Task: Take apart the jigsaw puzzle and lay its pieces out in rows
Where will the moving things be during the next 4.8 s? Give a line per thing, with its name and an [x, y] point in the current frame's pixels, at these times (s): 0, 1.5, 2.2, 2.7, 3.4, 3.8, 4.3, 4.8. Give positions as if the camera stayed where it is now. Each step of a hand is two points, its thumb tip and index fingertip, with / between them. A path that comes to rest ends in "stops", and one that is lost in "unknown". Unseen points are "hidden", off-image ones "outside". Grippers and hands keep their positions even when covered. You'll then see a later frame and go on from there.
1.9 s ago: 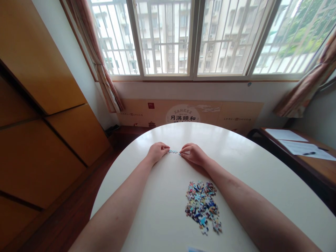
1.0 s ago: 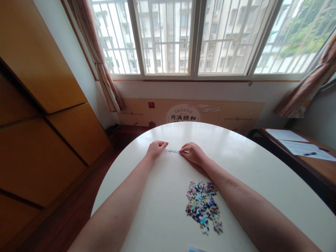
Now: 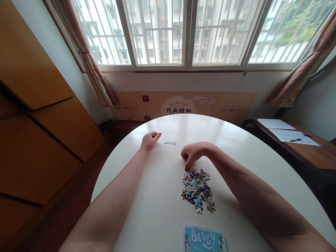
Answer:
small blue puzzle piece: hidden hidden hidden hidden [193, 170] [191, 155] [184, 146] [184, 145]
left hand: [161, 134]/[159, 138] [157, 131]/[155, 139] [170, 140]/[170, 144] [184, 162]/[188, 164] [185, 169]/[188, 170] [179, 149]/[181, 150] [157, 136]/[160, 136] [157, 137]/[160, 136]
right hand: [187, 173]/[190, 164] [197, 165]/[195, 163] [196, 170]/[191, 168] [206, 163]/[205, 164] [194, 173]/[192, 170] [190, 155]/[189, 154] [187, 142]/[182, 141] [185, 145]/[183, 145]

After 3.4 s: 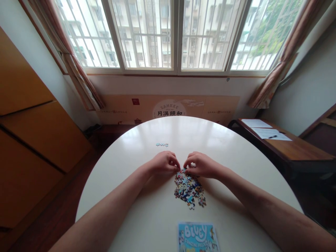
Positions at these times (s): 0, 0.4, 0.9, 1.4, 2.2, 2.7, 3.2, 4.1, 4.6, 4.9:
small blue puzzle piece: [185, 170] [183, 155] [176, 147] stops
left hand: [178, 170]/[181, 170] [171, 151]/[173, 151] [149, 139]/[152, 139] [149, 140]/[152, 139] stops
right hand: [186, 173]/[184, 170] [182, 156]/[181, 154] [179, 144]/[174, 142] [177, 146]/[175, 147] [177, 145]/[178, 146] [178, 145]/[176, 146] [177, 145]/[176, 146] [177, 145]/[175, 146] [184, 152]/[183, 151] [191, 174]/[190, 167]

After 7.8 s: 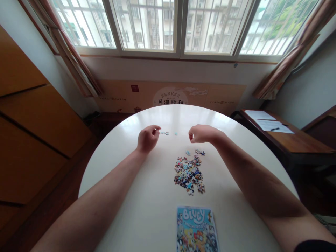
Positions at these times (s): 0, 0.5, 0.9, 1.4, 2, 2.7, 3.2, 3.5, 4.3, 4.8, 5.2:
pale blue puzzle piece: [188, 153] [186, 154] [173, 141] [172, 134] stops
left hand: [157, 131]/[161, 130] [178, 156]/[186, 156] [169, 146]/[171, 145] [170, 141]/[171, 135] [171, 140]/[171, 134] [171, 140]/[171, 136] [171, 140]/[171, 136] [172, 140]/[171, 137] [152, 131]/[152, 138] [149, 129]/[146, 136] [147, 128]/[145, 136]
right hand: [193, 143]/[192, 141] [183, 134]/[176, 135] [182, 135]/[177, 136] [182, 134]/[177, 136] [181, 135]/[177, 136] [180, 136]/[176, 137] [180, 136]/[176, 137] [180, 136]/[176, 137] [175, 137]/[171, 135] [179, 132]/[173, 131] [181, 136]/[177, 136]

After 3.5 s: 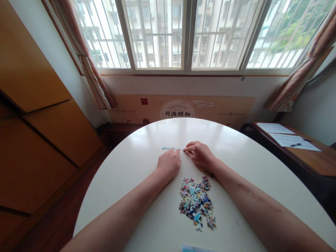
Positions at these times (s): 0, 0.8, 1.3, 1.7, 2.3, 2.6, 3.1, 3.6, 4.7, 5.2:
pale multicolored puzzle piece: hidden hidden hidden hidden [206, 171] [206, 171] [204, 169] [192, 165] [184, 154] [184, 153]
left hand: [179, 156]/[178, 152] [159, 145]/[158, 154] [156, 143]/[153, 152] [154, 143]/[151, 151] [154, 144]/[151, 150] [157, 146]/[157, 152] [161, 147]/[160, 155] [185, 167]/[193, 164] [173, 158]/[182, 154] [174, 158]/[183, 154]
right hand: [187, 152]/[183, 152] [182, 153]/[178, 150] [187, 147]/[181, 146] [189, 151]/[184, 152] [198, 131]/[193, 130] [208, 151]/[201, 150] [206, 168]/[203, 169] [216, 156]/[210, 150] [212, 163]/[205, 157] [220, 159]/[212, 155]

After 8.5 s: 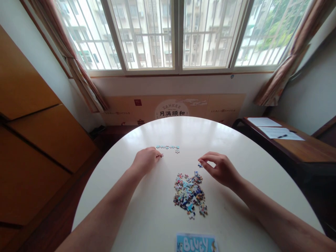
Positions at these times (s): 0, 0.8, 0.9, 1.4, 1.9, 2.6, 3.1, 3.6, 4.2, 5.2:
pink puzzle piece: [161, 156] [154, 154] [155, 154] [156, 153] stops
left hand: [159, 157]/[162, 158] [152, 153]/[155, 154] [150, 152]/[155, 151] [153, 152]/[156, 152] [154, 151]/[156, 152] [155, 151]/[157, 151] [155, 150]/[156, 150] [155, 151]/[157, 151] [150, 146]/[153, 146] [155, 151]/[157, 151]

